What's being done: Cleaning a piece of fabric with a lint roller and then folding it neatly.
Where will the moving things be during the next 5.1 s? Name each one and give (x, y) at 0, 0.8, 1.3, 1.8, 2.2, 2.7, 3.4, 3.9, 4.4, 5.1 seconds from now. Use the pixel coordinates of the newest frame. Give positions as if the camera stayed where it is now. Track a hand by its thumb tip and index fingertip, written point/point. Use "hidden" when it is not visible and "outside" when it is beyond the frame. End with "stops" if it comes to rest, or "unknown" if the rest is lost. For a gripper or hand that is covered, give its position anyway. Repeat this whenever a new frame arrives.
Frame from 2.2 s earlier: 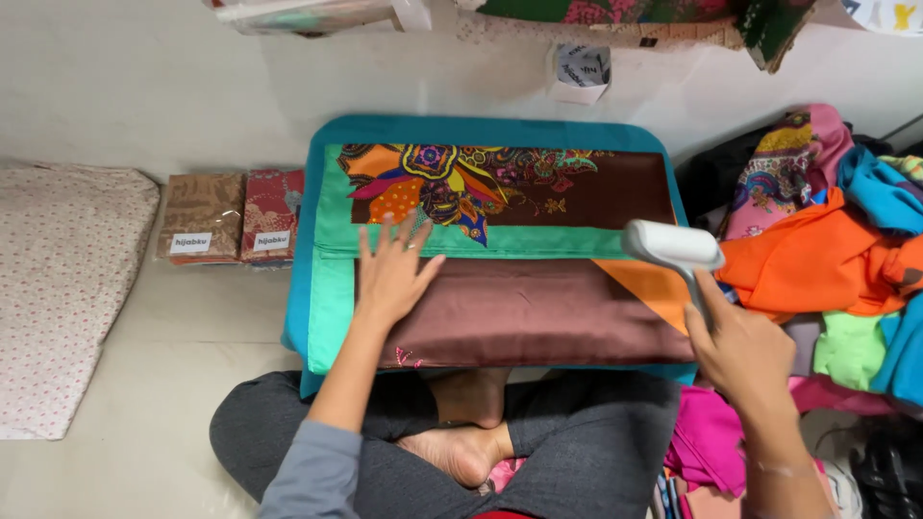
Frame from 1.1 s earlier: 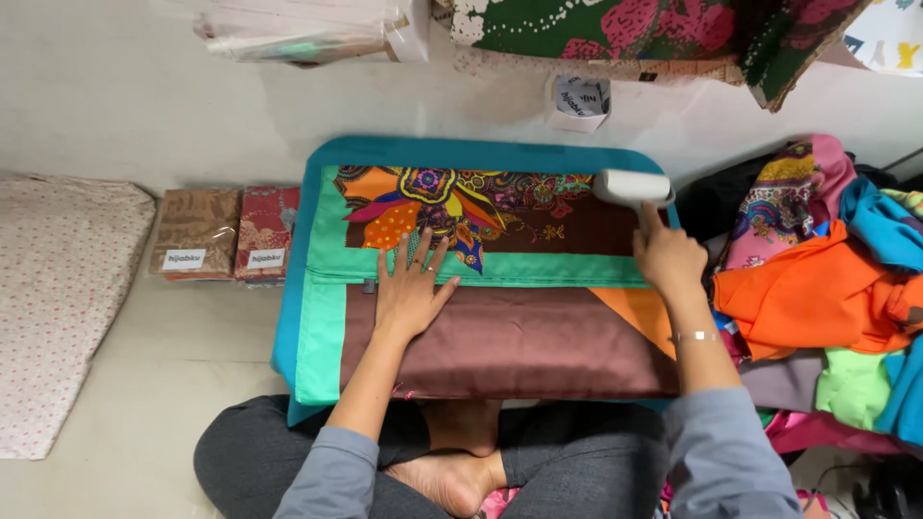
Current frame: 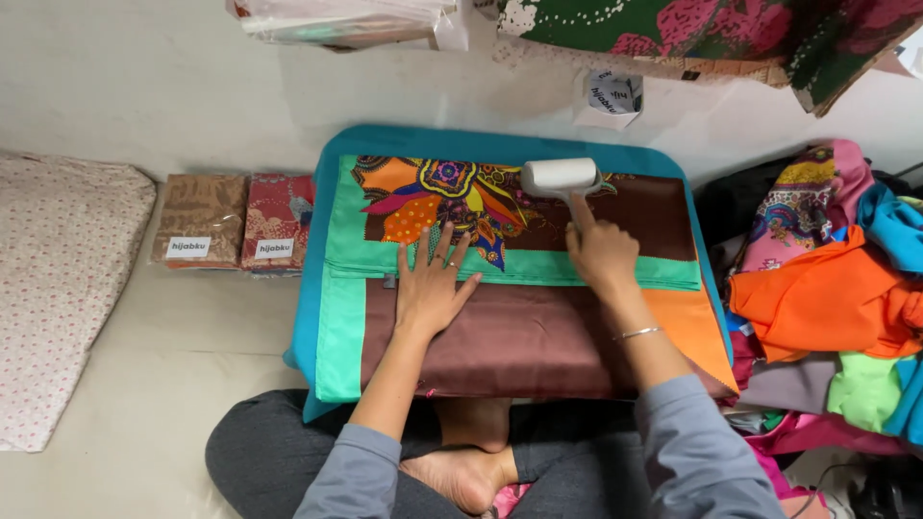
white lint roller: (564, 183) (569, 177) (612, 199) (646, 277) (661, 202) (586, 252) (521, 254) (451, 205) (405, 201) (388, 210)
left hand: (479, 274)/(466, 235) (480, 274)/(466, 235) (480, 274)/(467, 235) (480, 275)/(467, 236) (478, 275)/(466, 237) (478, 274)/(467, 235) (449, 260)/(435, 228) (393, 261)/(373, 230) (378, 254)/(350, 226) (354, 252)/(311, 227)
right hand: (572, 229)/(575, 202) (571, 222)/(578, 194) (613, 245)/(620, 216) (648, 325)/(654, 293) (654, 246)/(665, 217) (599, 304)/(601, 267) (526, 309)/(532, 268) (470, 251)/(470, 217) (414, 246)/(414, 213) (395, 250)/(398, 216)

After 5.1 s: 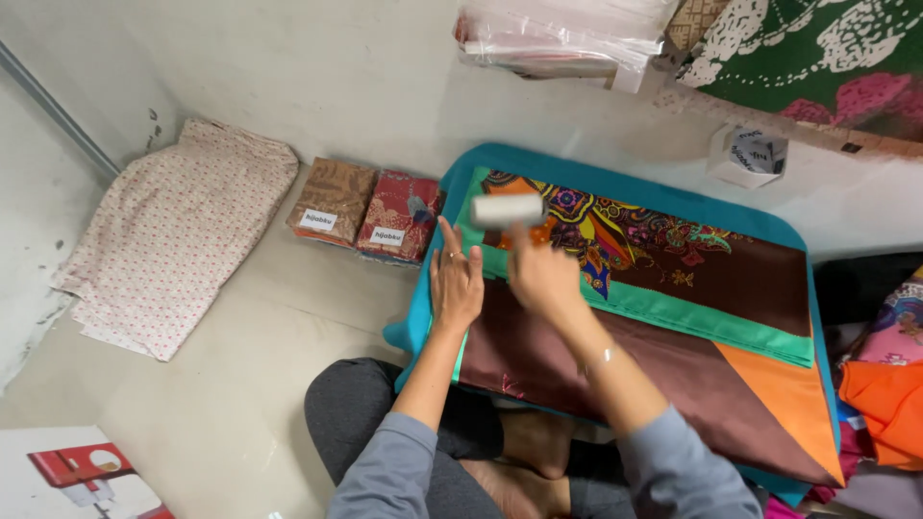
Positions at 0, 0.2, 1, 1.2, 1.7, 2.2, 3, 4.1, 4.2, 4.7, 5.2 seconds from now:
white lint roller: (511, 219) (501, 224) (539, 201) (563, 216) (602, 205) (642, 295) (768, 281) (792, 417) (830, 426) outside outside
left hand: (476, 249)/(442, 220) (475, 248)/(438, 219) (496, 257)/(480, 233) (498, 262)/(474, 234) (494, 263)/(469, 234) (493, 264)/(468, 235) (489, 263)/(465, 235) (491, 267)/(466, 234) (504, 277)/(482, 239) (508, 285)/(505, 263) (506, 284)/(505, 272)
right hand: (509, 256)/(516, 227) (500, 271)/(505, 238) (546, 245)/(549, 216) (567, 258)/(571, 230) (601, 250)/(607, 225) (649, 346)/(656, 309) (760, 322)/(773, 297) (804, 478)/(817, 436) (856, 492)/(875, 457) outside outside

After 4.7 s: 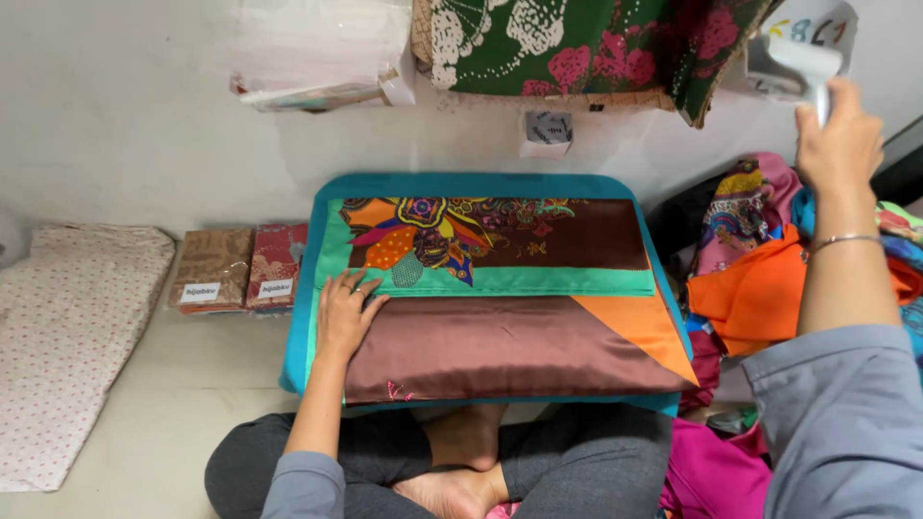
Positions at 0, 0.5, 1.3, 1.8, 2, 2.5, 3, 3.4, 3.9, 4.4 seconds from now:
white lint roller: (810, 72) (806, 96) hidden hidden hidden hidden hidden hidden hidden hidden
brown patterned satin scarf with green border: (493, 297) (493, 297) (479, 290) (489, 293) (489, 291) (488, 288) (486, 291) (488, 278) (496, 240) (497, 248)
left hand: (386, 298)/(379, 279) (385, 298)/(381, 287) (362, 311)/(381, 291) (357, 281)/(362, 276) (355, 278)/(360, 273) (362, 394)/(356, 347) (318, 395)/(330, 383) (302, 310)/(314, 298) (327, 195)/(331, 195) (337, 207)/(338, 207)
right hand: (811, 99)/(838, 80) (793, 219)/(812, 206) (675, 350)/(682, 330) (629, 288)/(617, 267) (633, 274)/(634, 257) (686, 347)/(687, 324) (695, 386)/(690, 360) (701, 283)/(698, 273) (636, 205)/(641, 202) (616, 208)/(624, 205)

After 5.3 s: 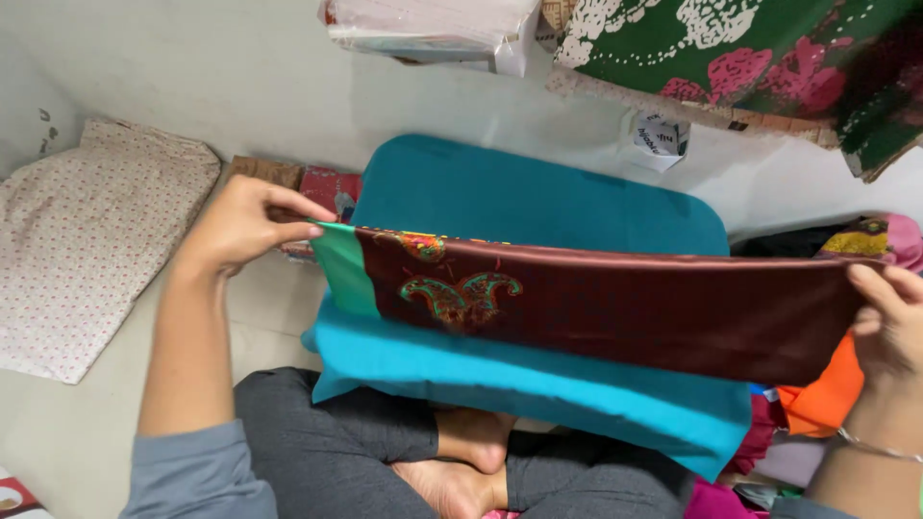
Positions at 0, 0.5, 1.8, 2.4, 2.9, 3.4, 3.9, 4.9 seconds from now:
white lint roller: hidden hidden hidden hidden hidden (878, 199) (488, 253) (553, 317)
brown patterned satin scarf with green border: (584, 300) (544, 298) stops
left hand: (323, 236)/(335, 219) (373, 230)/(376, 211) (410, 285)/(387, 253) (526, 300)/(506, 247) (495, 277)/(481, 233) (449, 273)/(437, 234) stops
right hand: (849, 271)/(855, 270) (708, 260)/(720, 254) (582, 302)/(587, 277) (613, 287)/(631, 257) (906, 285)/(921, 278) (841, 288)/(833, 286) (494, 313)/(501, 272) (560, 386)/(570, 332)

